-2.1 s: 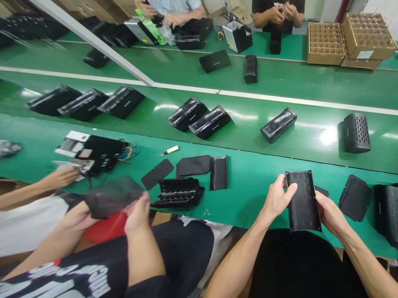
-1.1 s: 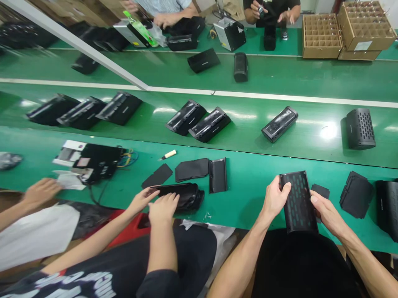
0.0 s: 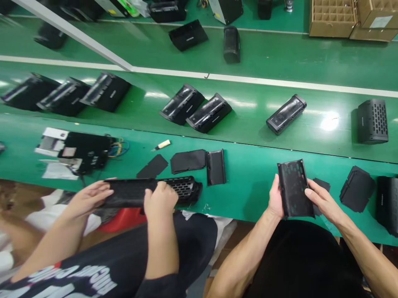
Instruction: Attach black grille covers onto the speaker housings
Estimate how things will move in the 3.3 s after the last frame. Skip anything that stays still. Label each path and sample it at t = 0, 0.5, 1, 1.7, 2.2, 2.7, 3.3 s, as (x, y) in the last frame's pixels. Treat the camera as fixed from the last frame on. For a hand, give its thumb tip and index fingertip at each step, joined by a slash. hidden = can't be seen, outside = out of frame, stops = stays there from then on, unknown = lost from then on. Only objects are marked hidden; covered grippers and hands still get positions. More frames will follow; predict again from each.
black speaker housing: (286, 114) (286, 114) (285, 111) (365, 273) outside (291, 277) hidden
black grille cover: (295, 189) (282, 189) (257, 181) (296, 188) (303, 205) (312, 198) (329, 171)
left hand: (278, 173)/(303, 178) (265, 171)/(293, 177) (240, 172)/(263, 169) (271, 175)/(312, 173) (286, 185)/(339, 171) (292, 174)/(338, 166) (277, 163)/(328, 151)
right hand: (306, 190)/(297, 179) (299, 135)/(301, 141) (291, 111)/(288, 115) (352, 201)/(357, 155) (324, 205)/(341, 156) (317, 196)/(338, 151) (312, 214)/(359, 217)

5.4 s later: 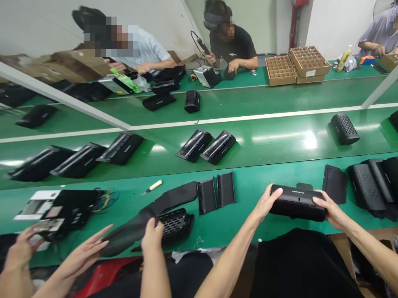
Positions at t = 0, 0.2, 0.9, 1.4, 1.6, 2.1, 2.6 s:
black speaker housing: (297, 202) (298, 209) (298, 203) (293, 192) (287, 189) (296, 138) (310, 134)
black grille cover: (297, 213) (298, 218) (298, 202) (293, 189) (287, 187) (297, 137) (312, 132)
right hand: (313, 198)/(314, 192) (314, 203)/(312, 202) (311, 194)/(312, 205) (308, 193)/(305, 197) (307, 195)/(303, 198) (306, 143)/(304, 149) unknown

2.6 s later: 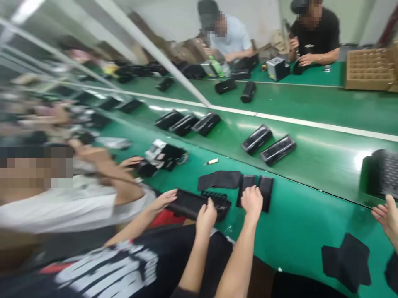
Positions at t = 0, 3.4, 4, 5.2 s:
black speaker housing: (277, 150) outside outside outside
black grille cover: (265, 192) (329, 264) (327, 261) (324, 262)
left hand: (239, 191)/(237, 190) (332, 269)/(324, 244) (330, 263)/(322, 241) (323, 268)/(324, 247)

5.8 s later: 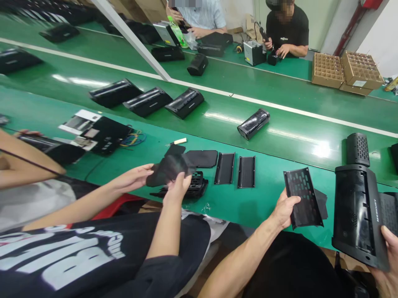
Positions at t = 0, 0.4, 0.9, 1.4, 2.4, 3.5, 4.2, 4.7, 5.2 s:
black speaker housing: (359, 215) (361, 215) (327, 200) (307, 198) (347, 192) (341, 199) (316, 192) (321, 138) (331, 132)
black grille cover: (303, 197) (304, 196) (307, 193) (313, 196) (324, 191) (317, 211) (309, 202) (317, 149) hidden
left hand: (301, 200)/(298, 189) (292, 181)/(305, 185) (301, 175)/(324, 170) (304, 172)/(329, 171) (326, 195)/(318, 165) (301, 186)/(296, 174) (296, 187)/(288, 176) (262, 160)/(262, 159) (237, 168)/(237, 171)
right hand: (376, 228)/(364, 220) (375, 225)/(362, 212) (333, 198)/(347, 168) (326, 195)/(342, 165) (343, 204)/(346, 180) (338, 203)/(332, 196) (320, 206)/(317, 205) (327, 157)/(323, 162) (323, 168)/(325, 171)

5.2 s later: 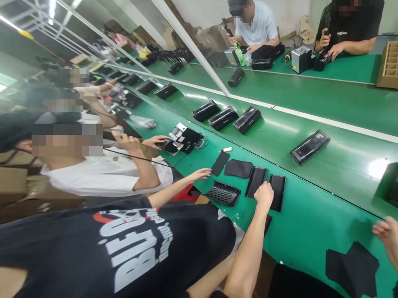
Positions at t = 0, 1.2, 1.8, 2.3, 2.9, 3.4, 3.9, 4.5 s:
black speaker housing: (310, 147) (310, 147) (334, 152) (349, 194) outside outside outside outside
black grille cover: (277, 192) (308, 209) (297, 204) (323, 240) (340, 285) outside (347, 284) outside
left hand: (269, 184)/(269, 185) (292, 190)/(315, 198) (287, 190)/(305, 196) (304, 205)/(331, 221) (332, 230)/(388, 262) (332, 247)/(393, 276) (340, 230)/(383, 242) unknown
right hand: (381, 216)/(385, 220) (327, 169)/(326, 174) (344, 150)/(342, 151) unknown

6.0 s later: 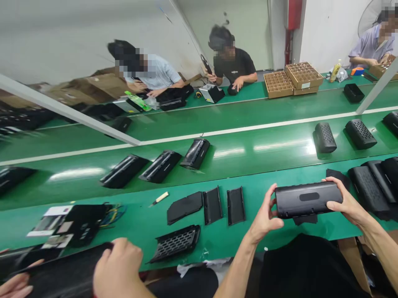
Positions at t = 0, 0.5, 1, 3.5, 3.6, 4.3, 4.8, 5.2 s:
black speaker housing: (308, 199) (303, 210) (301, 211) hidden hidden (305, 135) stops
black speaker housing: (195, 153) (195, 153) (195, 153) hidden hidden (321, 167) (336, 186) (328, 189)
black grille cover: (308, 211) (303, 218) (301, 209) hidden hidden (306, 134) stops
black grille cover: (236, 205) (236, 205) (236, 205) (260, 187) (259, 189) (273, 194) (288, 194) (280, 197)
left hand: (277, 209)/(274, 184) (284, 195)/(280, 189) (283, 195)/(279, 189) (160, 199)/(165, 198) (159, 196)/(165, 196) (264, 186)/(278, 185) (271, 184)/(297, 182) (268, 187)/(288, 184)
right hand: (329, 202)/(326, 180) (320, 203)/(319, 200) (315, 200)/(311, 214) unknown

